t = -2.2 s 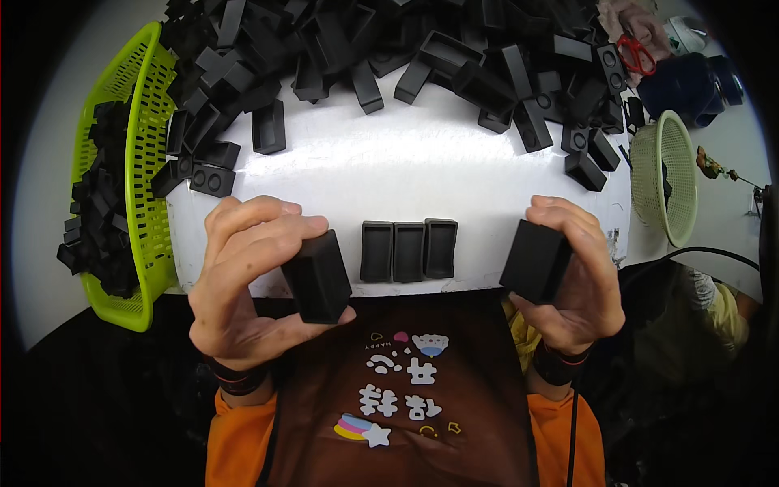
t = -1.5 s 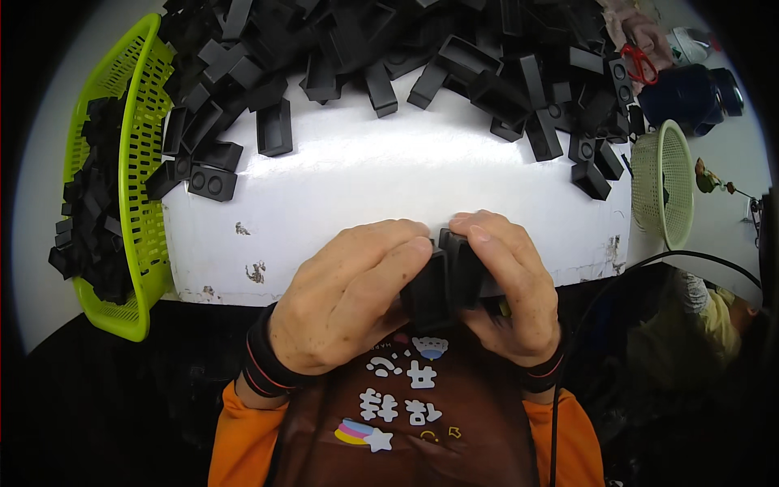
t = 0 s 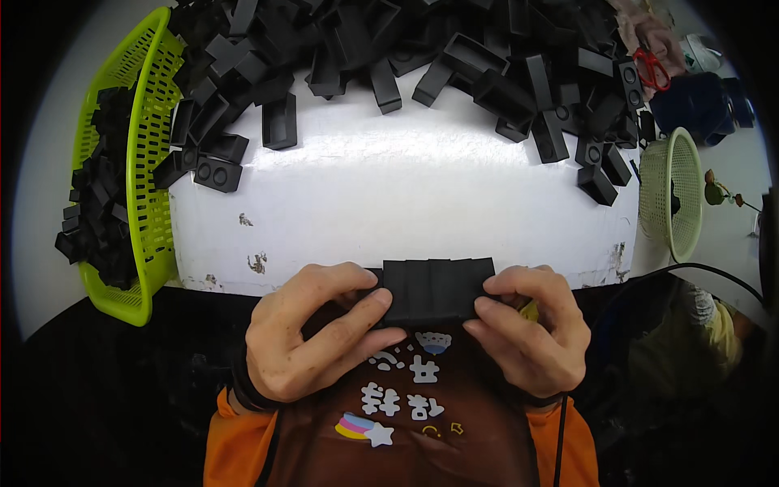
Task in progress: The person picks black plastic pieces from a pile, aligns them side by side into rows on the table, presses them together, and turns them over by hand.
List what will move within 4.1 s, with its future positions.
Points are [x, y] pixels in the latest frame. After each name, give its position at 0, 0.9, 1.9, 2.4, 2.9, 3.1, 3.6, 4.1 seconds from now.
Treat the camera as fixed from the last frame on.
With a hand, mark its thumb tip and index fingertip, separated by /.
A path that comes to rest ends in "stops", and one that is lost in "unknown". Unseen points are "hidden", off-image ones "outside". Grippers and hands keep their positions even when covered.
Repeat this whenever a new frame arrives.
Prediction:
row of black plastic pieces: [432, 290] [424, 241] [426, 213] [474, 219] hidden hidden hidden hidden
black plastic piece: hidden hidden hidden hidden hidden hidden [392, 258] [365, 246]
black plastic piece: hidden hidden hidden hidden hidden [385, 81] [437, 259] [395, 236]
black plastic piece: hidden hidden hidden hidden hidden hidden [497, 99] [519, 163]
left hand: [390, 335]/[387, 295] [379, 279]/[371, 227] [355, 212]/[342, 182] [469, 262]/[491, 176] [264, 120]/[270, 72] [260, 82]/[257, 57] [381, 244]/[392, 208] [399, 274]/[385, 205]
right hand: [465, 322]/[479, 300] [465, 269]/[487, 231] [514, 216]/[513, 182] [529, 233]/[518, 196] [409, 97]/[370, 59] [393, 47]/[369, 33] [470, 228]/[446, 200] [512, 184]/[533, 165]

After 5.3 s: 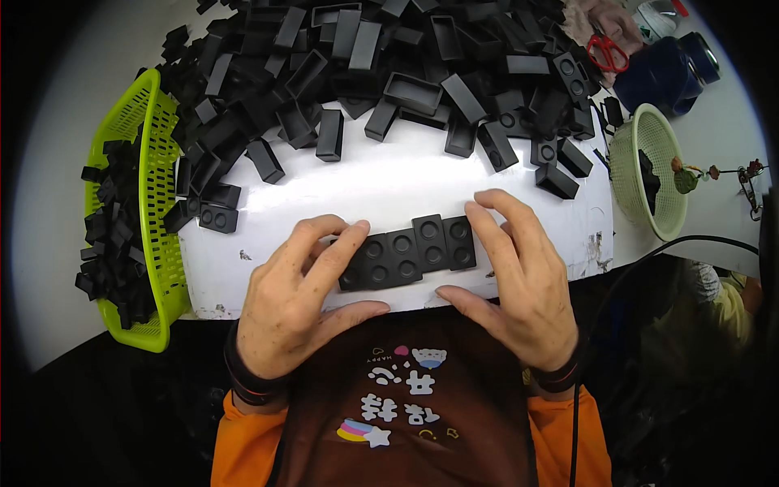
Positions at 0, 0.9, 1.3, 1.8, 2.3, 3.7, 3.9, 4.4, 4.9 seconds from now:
black plastic piece: [324, 247] [317, 252] [323, 276] [330, 306] [319, 268] [356, 271] [341, 272] [347, 281] [330, 277]
black plastic piece: [351, 268] [351, 264] [332, 267] [356, 311] [350, 259] hidden hidden hidden hidden
black plastic piece: [375, 261] [384, 262] [358, 261] [385, 310] [383, 250] hidden hidden hidden hidden
black plastic piece: [403, 256] [412, 258] [389, 259] [416, 307] [415, 249] [415, 249] [415, 249] hidden hidden
black plastic piece: [430, 242] [439, 256] [416, 257] [442, 300] [443, 255] [434, 255] [437, 255] hidden hidden
black plastic piece: [459, 242] [471, 242] [463, 241] [470, 299] [469, 257] [452, 258] [464, 265] [454, 277] [455, 250]
left hand: [368, 299]/[362, 227] [329, 306]/[319, 267] [364, 309]/[339, 221] [357, 346]/[352, 308] [329, 294]/[293, 239] [358, 303]/[330, 242] [348, 302]/[315, 241] [328, 309]/[352, 237] [335, 318]/[311, 234]
right hand: [455, 285]/[472, 211] [422, 300]/[414, 222] [413, 291]/[408, 212] [451, 333]/[444, 300] [477, 291]/[498, 220] [430, 277]/[428, 221] [427, 278]/[460, 224] [483, 287]/[444, 239] [424, 301]/[405, 223]

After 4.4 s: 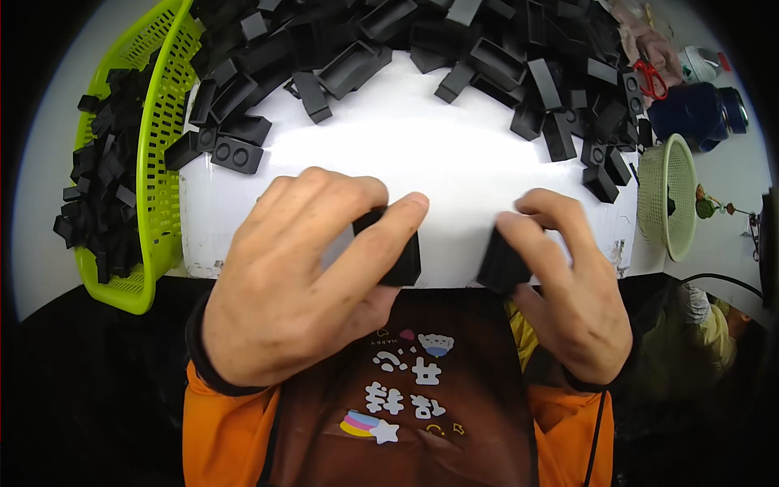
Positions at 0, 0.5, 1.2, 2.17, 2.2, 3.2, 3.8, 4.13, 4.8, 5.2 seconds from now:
black plastic piece: [392, 250] [367, 244] [392, 264] hidden hidden hidden hidden hidden hidden hidden
black plastic piece: [503, 258] [502, 230] [511, 237] [686, 187] [686, 187] [686, 187] [686, 187] [686, 187] hidden hidden
left hand: [358, 281]/[416, 199] [363, 292]/[357, 190] [391, 306]/[385, 215] [417, 277]/[431, 207] [422, 279]/[437, 208] [434, 194]/[420, 188] [428, 260]/[415, 234] [470, 245]/[475, 179] [304, 118]/[289, 93] [396, 293]/[426, 267]
right hand: [523, 272]/[502, 217] [452, 281]/[454, 194] [497, 271]/[511, 185] [668, 223]/[688, 206] [661, 231]/[684, 212] [467, 204]/[485, 201] [490, 238]/[510, 228] [510, 226]/[509, 196] [462, 108]/[454, 79] [447, 292]/[463, 253]

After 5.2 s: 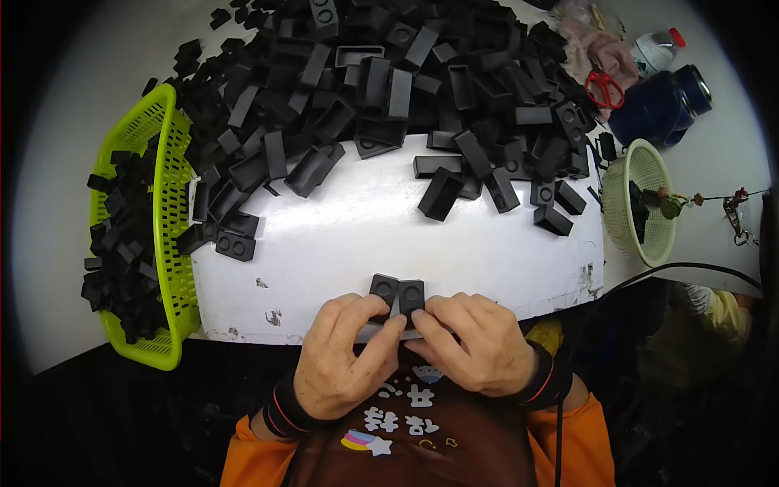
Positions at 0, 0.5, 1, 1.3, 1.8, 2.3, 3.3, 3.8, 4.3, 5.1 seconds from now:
black plastic piece: [382, 293] [363, 287] [396, 311] [396, 311] [396, 311] [396, 311] [398, 303] [397, 300] [405, 284] [405, 284]
black plastic piece: [411, 298] [393, 295] [424, 311] [424, 311] [424, 311] [424, 311] [421, 298] [416, 297] [435, 287] [435, 287]
black plastic piece: [441, 194] [473, 264] [447, 296] [452, 288] [443, 296] [452, 296] stops
black plastic piece: [436, 166] [436, 166] [436, 166] [436, 166] [436, 166] [440, 162] [345, 292] [353, 292] [350, 300] [350, 300]
black plastic piece: hidden [464, 159] [464, 159] [455, 147] [463, 169] [484, 166] [472, 301] [468, 300] [475, 295] [475, 295]
left hand: [381, 340]/[398, 318] [398, 323]/[396, 261] [413, 324]/[414, 256] [411, 90]/[380, 70] [356, 317]/[345, 303] [420, 175]/[427, 143] [388, 338]/[386, 265] [384, 332]/[401, 264] [359, 354]/[325, 260] [362, 339]/[334, 269]
right hand: [421, 336]/[427, 304] [464, 301]/[458, 265] [455, 343]/[454, 288] [468, 167]/[471, 153] [447, 307]/[455, 275] [483, 184]/[489, 154] [449, 334]/[454, 261] [444, 334]/[461, 245] [512, 308]/[539, 252] [474, 327]/[501, 262]

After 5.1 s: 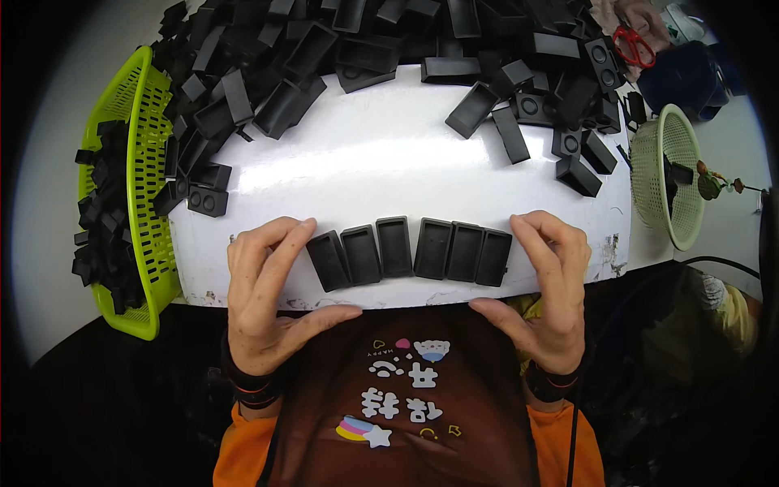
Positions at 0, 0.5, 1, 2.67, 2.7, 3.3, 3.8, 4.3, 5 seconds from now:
black plastic piece: [464, 252] [490, 260] hidden hidden hidden hidden hidden hidden hidden
black plastic piece: [362, 254] [354, 260] [268, 267] hidden hidden hidden hidden hidden hidden
black plastic piece: [329, 261] [330, 274] [245, 278] hidden hidden hidden hidden hidden hidden
black plastic piece: [493, 257] [517, 269] [690, 244] hidden hidden hidden hidden hidden hidden
black plastic piece: [471, 110] [471, 110] [471, 110] [471, 110] [471, 110] [471, 110] [471, 110] [471, 110] [432, 110]
left hand: [348, 307]/[312, 227] [362, 301]/[337, 231] [300, 295]/[233, 228] [386, 287]/[387, 221] [386, 291]/[386, 226] [364, 203]/[344, 196] [402, 251]/[368, 180] [336, 273]/[316, 223] [269, 170]/[262, 116]
right hand: [478, 299]/[513, 224] [467, 291]/[517, 225] [652, 244]/[715, 224] [437, 283]/[425, 218] [437, 285]/[431, 224] [433, 220]/[455, 207] [461, 221]/[465, 181] [472, 280]/[452, 240] [461, 142]/[449, 92]

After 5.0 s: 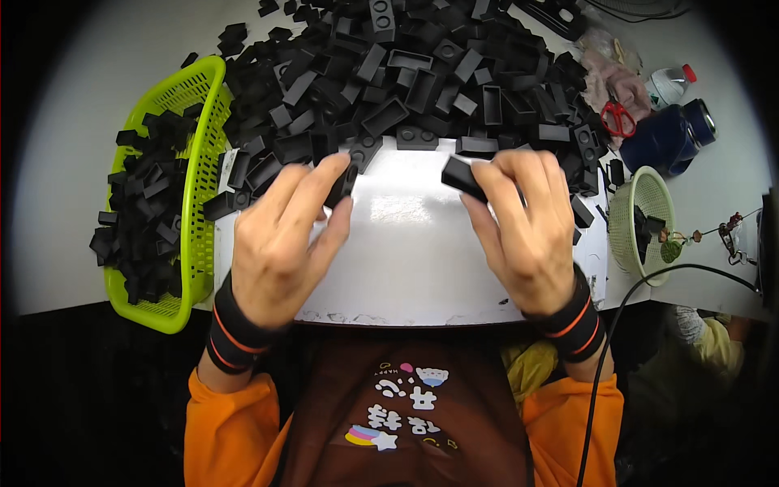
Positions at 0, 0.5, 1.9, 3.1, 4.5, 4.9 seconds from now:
black plastic piece: [342, 183] [413, 276] [432, 289] [433, 286] [442, 262] [442, 262]
black plastic piece: [464, 177] [440, 276] [456, 287] [458, 288] [468, 264] [468, 264]
black plastic piece: hidden hidden [407, 295] [409, 287] [419, 261] [419, 261]
black plastic piece: hidden [360, 152] [360, 152] [379, 276] [393, 262] [393, 262]
black plastic piece: hidden hidden [334, 207] hidden [359, 275] [343, 277]
black plastic piece: hidden hidden [513, 283] hidden [491, 272] [493, 269]
left hand: [335, 203]/[344, 159] [433, 312]/[436, 246] [329, 215]/[321, 185] [407, 322]/[419, 254] [356, 234]/[346, 239] [358, 312]/[343, 248]
right hand: [482, 202]/[480, 166] [496, 214]/[497, 170] [504, 301]/[509, 264] [445, 321]/[450, 254] [494, 242]/[498, 239] [482, 269]/[500, 241]

